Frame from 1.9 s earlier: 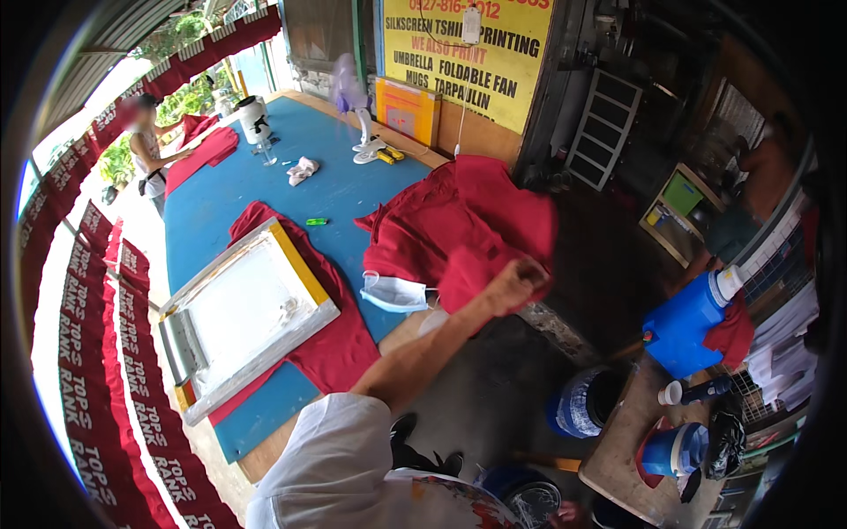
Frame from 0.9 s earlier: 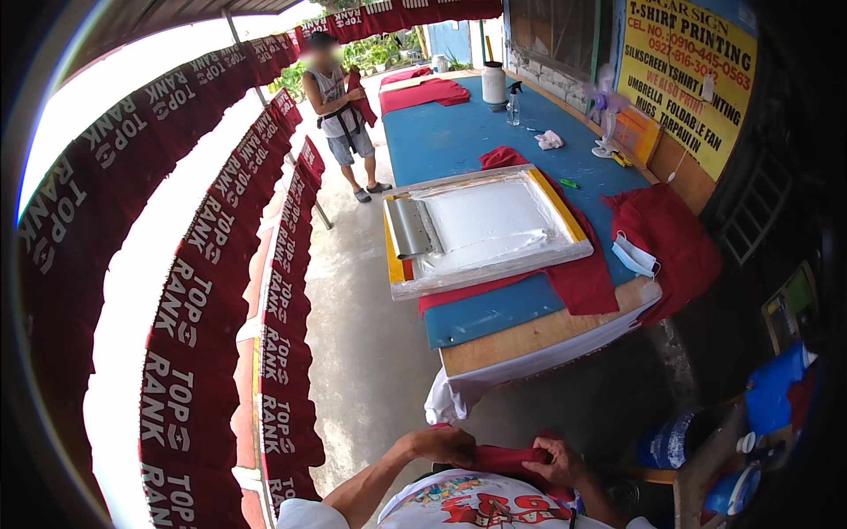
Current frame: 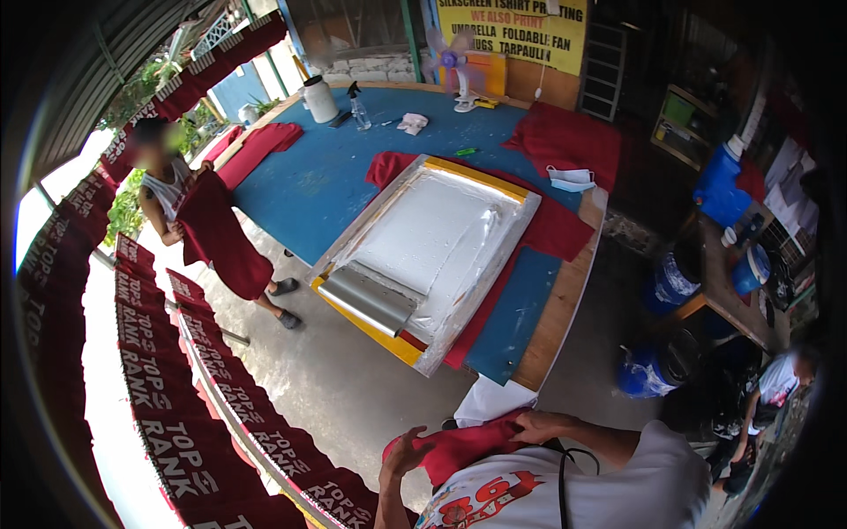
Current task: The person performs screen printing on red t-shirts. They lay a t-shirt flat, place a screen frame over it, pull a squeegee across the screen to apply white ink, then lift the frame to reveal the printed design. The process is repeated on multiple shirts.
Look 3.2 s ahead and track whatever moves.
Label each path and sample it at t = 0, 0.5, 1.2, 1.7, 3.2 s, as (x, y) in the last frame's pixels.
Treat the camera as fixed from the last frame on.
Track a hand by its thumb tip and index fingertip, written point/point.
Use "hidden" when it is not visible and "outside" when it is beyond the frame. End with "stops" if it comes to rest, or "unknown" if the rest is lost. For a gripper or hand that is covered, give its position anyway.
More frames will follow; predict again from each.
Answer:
red t-shirt: (463, 444) (619, 389) (622, 125) (577, 142) (577, 142)
light blue face mask: (570, 179) (570, 179) (570, 179) (571, 180) (683, 307)
left hand: (435, 444)/(424, 429) (451, 445)/(447, 436) (465, 437)/(456, 441) (471, 442)/(463, 447) (570, 319)/(572, 316)
right hand: (505, 443)/(515, 431) (679, 362)/(672, 351) (625, 75)/(620, 76) (581, 187)/(586, 184) (665, 249)/(662, 250)

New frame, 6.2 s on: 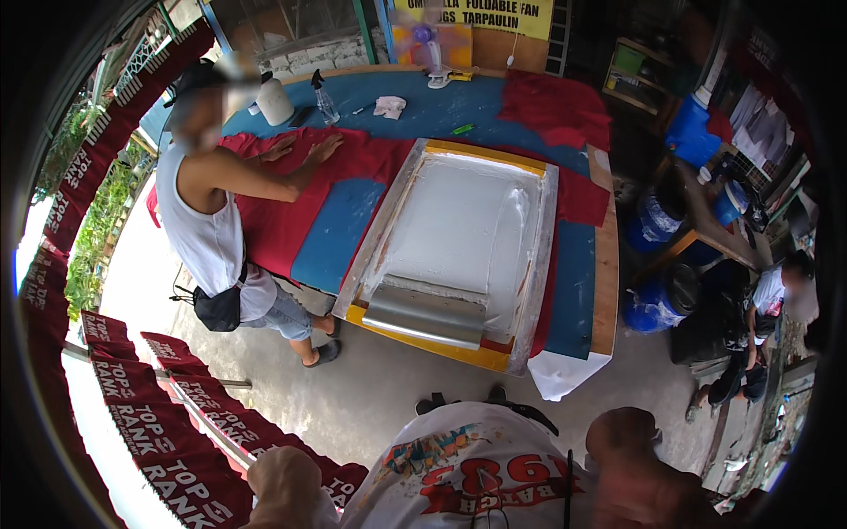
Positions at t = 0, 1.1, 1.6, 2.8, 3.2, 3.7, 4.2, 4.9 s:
metal squeegee: (426, 313) (426, 313) (426, 313) (430, 296) (435, 305) (442, 318) (468, 194) (466, 165)

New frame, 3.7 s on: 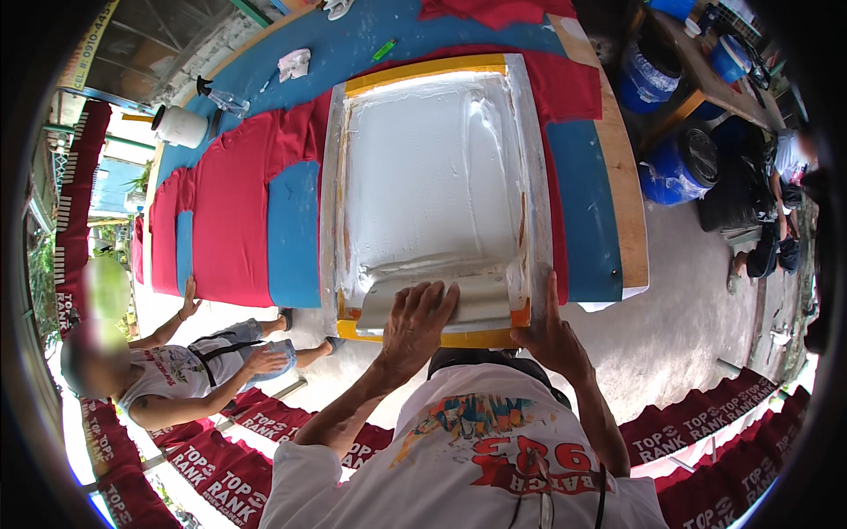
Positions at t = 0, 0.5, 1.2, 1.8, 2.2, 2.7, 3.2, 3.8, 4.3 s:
metal squeegee: (437, 303) (416, 130) (402, 91) (408, 274) (403, 170) (429, 81) (449, 123) (413, 267) (412, 282)
left hand: (429, 313)/(453, 284) (412, 133)/(430, 116) (392, 108)/(408, 89) (403, 283)/(413, 247) (398, 179)/(420, 148) (421, 90)/(438, 69) (440, 129)/(475, 115) (405, 276)/(445, 262) (396, 295)/(432, 261)

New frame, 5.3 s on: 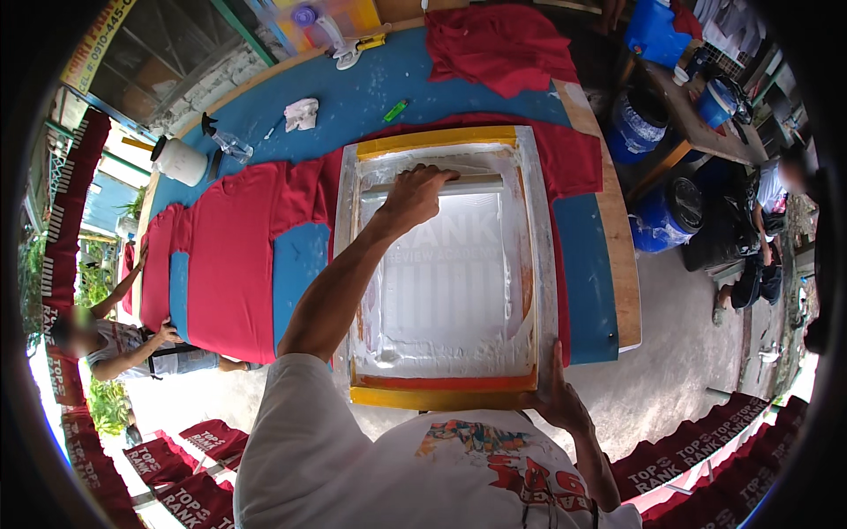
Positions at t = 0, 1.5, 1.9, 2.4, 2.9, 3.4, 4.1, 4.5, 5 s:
screen printing frame: (447, 264) (444, 269) (445, 266) (444, 267) (442, 273) (440, 273) (435, 275) (441, 266) (426, 267)
metal squeegee: (434, 186) (429, 327) (429, 186) (432, 243) (439, 352) (441, 350) (229, 345) stops
left hand: (429, 193)/(453, 174) (431, 351)/(456, 324) (427, 199)/(450, 178) (430, 264)/(456, 234) (444, 377)/(465, 352) (444, 387)/(465, 356) (355, 362)/(333, 352) (338, 346)/(340, 354) (311, 342)/(324, 354)
right hand: (521, 397)/(563, 341) (520, 387)/(560, 332) (520, 392)/(558, 337) (522, 395)/(560, 338) (523, 389)/(561, 333) (521, 386)/(560, 328) (540, 365)/(563, 323) (563, 351)/(570, 329) (593, 342)/(588, 333)

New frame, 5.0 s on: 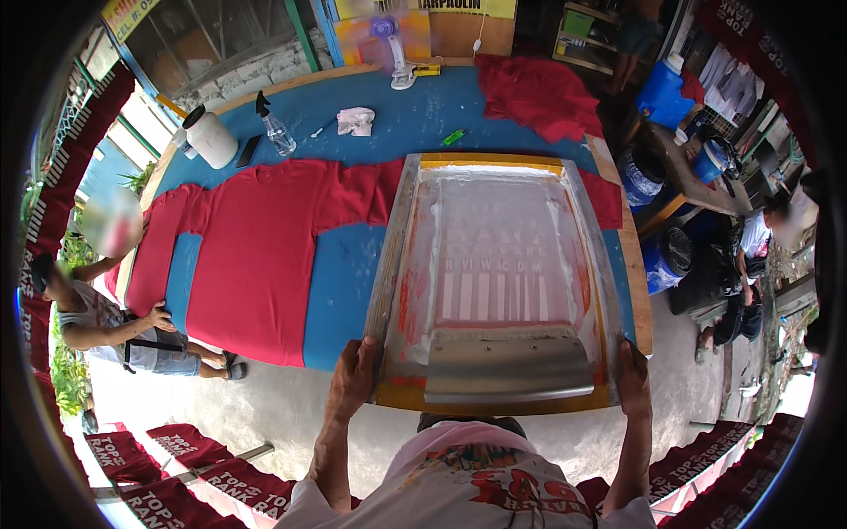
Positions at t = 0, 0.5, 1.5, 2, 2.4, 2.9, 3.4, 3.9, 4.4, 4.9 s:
screen printing frame: (495, 271) (425, 280) (246, 268) (256, 267) (258, 268) (262, 269) (258, 269) stops
metal squeegee: (508, 366) (508, 366) (508, 366) (508, 366) (508, 366) (508, 366) (508, 366) (304, 338) (280, 307) (274, 349)
left hand: (369, 337)/(369, 355) (302, 350)/(316, 354) (190, 314)/(198, 329) (200, 313)/(203, 320) (201, 314)/(203, 321) (202, 316)/(204, 324) (201, 326)/(197, 310) (236, 351)/(245, 330) (215, 322)/(230, 305) (222, 343)/(232, 328)
right hand: (626, 342)/(616, 340) (598, 374)/(595, 360) (310, 339)/(326, 326) (318, 345)/(332, 334) (320, 350)/(333, 343) (329, 354)/(343, 349) (327, 350)/(346, 345) (292, 369)/(317, 338) (287, 368)/(320, 335) (284, 373)/(320, 341)

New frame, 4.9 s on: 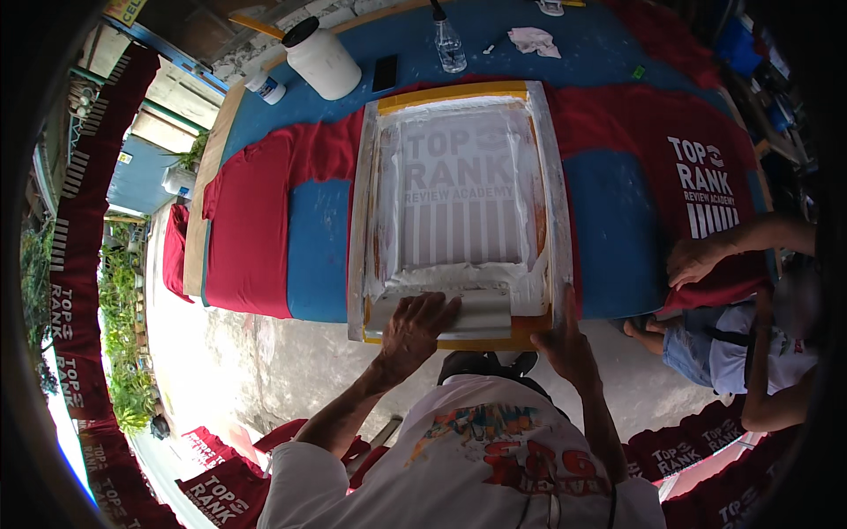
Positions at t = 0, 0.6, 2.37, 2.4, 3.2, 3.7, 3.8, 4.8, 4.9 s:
metal squeegee: (441, 312) (455, 134) (458, 313) (458, 315) (457, 139) (449, 127) (449, 138) (460, 304) (458, 304)
left hand: (431, 323)/(457, 298) (445, 143)/(468, 126) (453, 326)/(473, 300) (454, 326)/(474, 301) (448, 142)/(469, 127) (440, 134)/(464, 115) (441, 147)/(464, 128) (458, 328)/(476, 289) (462, 330)/(476, 291)

